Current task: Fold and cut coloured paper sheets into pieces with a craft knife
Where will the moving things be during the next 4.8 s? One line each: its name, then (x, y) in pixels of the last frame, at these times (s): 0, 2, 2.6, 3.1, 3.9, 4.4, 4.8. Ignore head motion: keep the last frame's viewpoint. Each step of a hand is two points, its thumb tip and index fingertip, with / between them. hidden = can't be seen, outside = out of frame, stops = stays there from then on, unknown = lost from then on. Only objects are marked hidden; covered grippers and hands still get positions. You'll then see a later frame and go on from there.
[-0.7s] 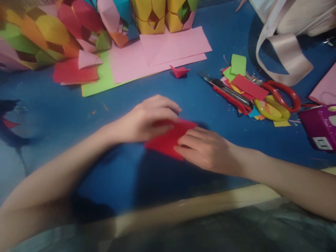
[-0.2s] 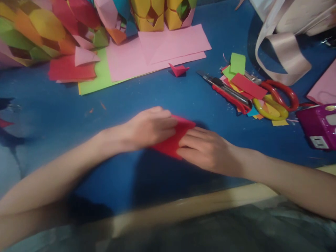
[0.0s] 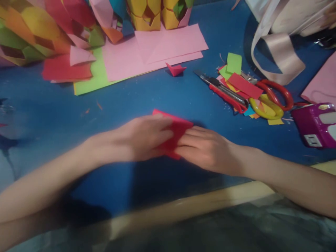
red paper sheet: (171, 133) (168, 130) (164, 132) (161, 128) (163, 134) (162, 132) (161, 135)
left hand: (171, 148)/(172, 139) (166, 148)/(168, 149) (179, 183)/(168, 152) (180, 188)/(171, 154) (179, 191)/(170, 154) (181, 187)/(172, 156) (182, 188)/(171, 156)
right hand: (180, 150)/(179, 155) (177, 155)/(177, 158) (180, 155)/(179, 161) (160, 174)/(145, 138) (176, 149)/(168, 115) (170, 178)/(153, 144) (157, 149)/(147, 117)

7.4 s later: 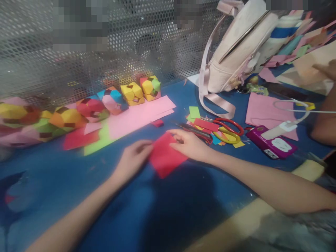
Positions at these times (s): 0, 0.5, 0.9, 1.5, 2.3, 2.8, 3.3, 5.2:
red paper sheet: (167, 155) (161, 155) (162, 157) (168, 154) (166, 153) (161, 150) (165, 145) (157, 164)
left hand: (152, 146)/(152, 146) (150, 149)/(150, 150) (156, 155)/(164, 144) (158, 159)/(161, 148) (160, 165)/(161, 160) (159, 165)/(161, 161) (151, 155)/(155, 153) (149, 151)/(147, 142)
right hand: (171, 144)/(165, 133) (163, 160)/(157, 145) (161, 169)/(157, 150) (187, 138)/(188, 146) (181, 141)/(174, 144) (180, 142)/(168, 143) (177, 145)/(173, 146) (175, 153)/(175, 154)

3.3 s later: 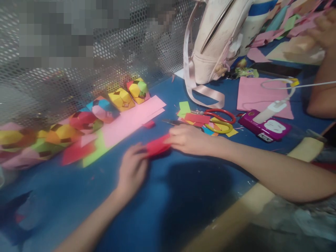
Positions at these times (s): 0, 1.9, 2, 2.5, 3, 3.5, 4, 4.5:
red paper sheet: (158, 146) (152, 166) (152, 167) (151, 153) (151, 150) (153, 151) (157, 156) (162, 157)
red and black craft knife: (176, 123) (176, 123) (176, 123) (176, 123) (176, 123) (180, 123) (186, 142) (194, 150)
left hand: (145, 159)/(148, 156) (142, 155)/(139, 146) (142, 155)/(140, 147) (137, 151)/(136, 145) (138, 152)/(139, 152) (139, 151)/(139, 154) (143, 154)/(145, 154) (152, 159)/(161, 152)
right hand: (170, 145)/(166, 146) (168, 152)/(167, 154) (168, 154)/(167, 155) (163, 147)/(167, 148) (177, 134)/(177, 134) (187, 129)/(182, 124) (195, 145)/(186, 143) (205, 155)/(195, 151)

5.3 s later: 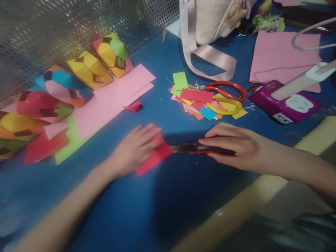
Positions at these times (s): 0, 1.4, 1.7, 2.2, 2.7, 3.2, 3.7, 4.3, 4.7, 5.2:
red and black craft knife: (200, 148) (202, 165) (202, 166) (195, 168) (187, 172) (183, 174) (178, 177) (174, 178) (170, 181) (176, 180)
right hand: (210, 151)/(198, 145) (215, 170)/(202, 161) (214, 173)/(201, 164) (210, 174)/(196, 167) (204, 178)/(189, 173) (198, 180)/(188, 179) (194, 182)/(187, 186) (191, 186)/(186, 190) (186, 186)/(176, 183) (191, 181)/(177, 175)

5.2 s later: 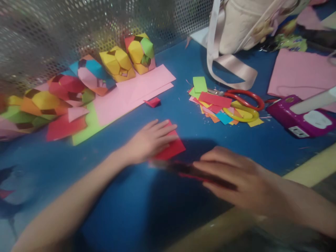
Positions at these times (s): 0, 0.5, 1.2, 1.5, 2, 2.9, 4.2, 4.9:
red paper sheet: (169, 146) (165, 143) (162, 144) (162, 143) (162, 127) (183, 142) (171, 147) (158, 141)
red and black craft knife: (190, 172) (213, 111) (219, 114) stops
left hand: (165, 145)/(176, 139) (159, 135)/(168, 127) (147, 121)/(148, 114) (150, 124)/(152, 118) (140, 118)/(143, 113) (156, 135)/(155, 121) (148, 128)/(155, 112) (151, 124)/(156, 114)
right hand: (206, 174)/(193, 167) (209, 121)/(205, 114) (169, 133)/(160, 123) (169, 132)/(161, 122) (180, 102)/(178, 104) (188, 122)/(174, 115) (174, 131)/(165, 122) (169, 125)/(162, 113)

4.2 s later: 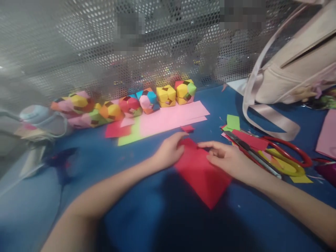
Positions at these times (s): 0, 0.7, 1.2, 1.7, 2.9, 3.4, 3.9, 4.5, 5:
red paper sheet: (203, 172) (194, 163) (196, 167) (196, 167) hidden (113, 134) (118, 128) stops
small folded red paper piece: (187, 130) (187, 130) (187, 130) (187, 130) (187, 130) (187, 130) (187, 130) (190, 128) (212, 138)
left hand: (181, 147)/(190, 136) (186, 145)/(191, 138) (192, 144)/(197, 142) unknown
right hand: (207, 158)/(197, 147) (203, 151)/(198, 138) (201, 149)/(195, 141) (200, 148)/(197, 141) (201, 154)/(196, 157) (200, 154)/(195, 158) (199, 154)/(195, 158) (201, 156)/(194, 158) (223, 146)/(216, 151)

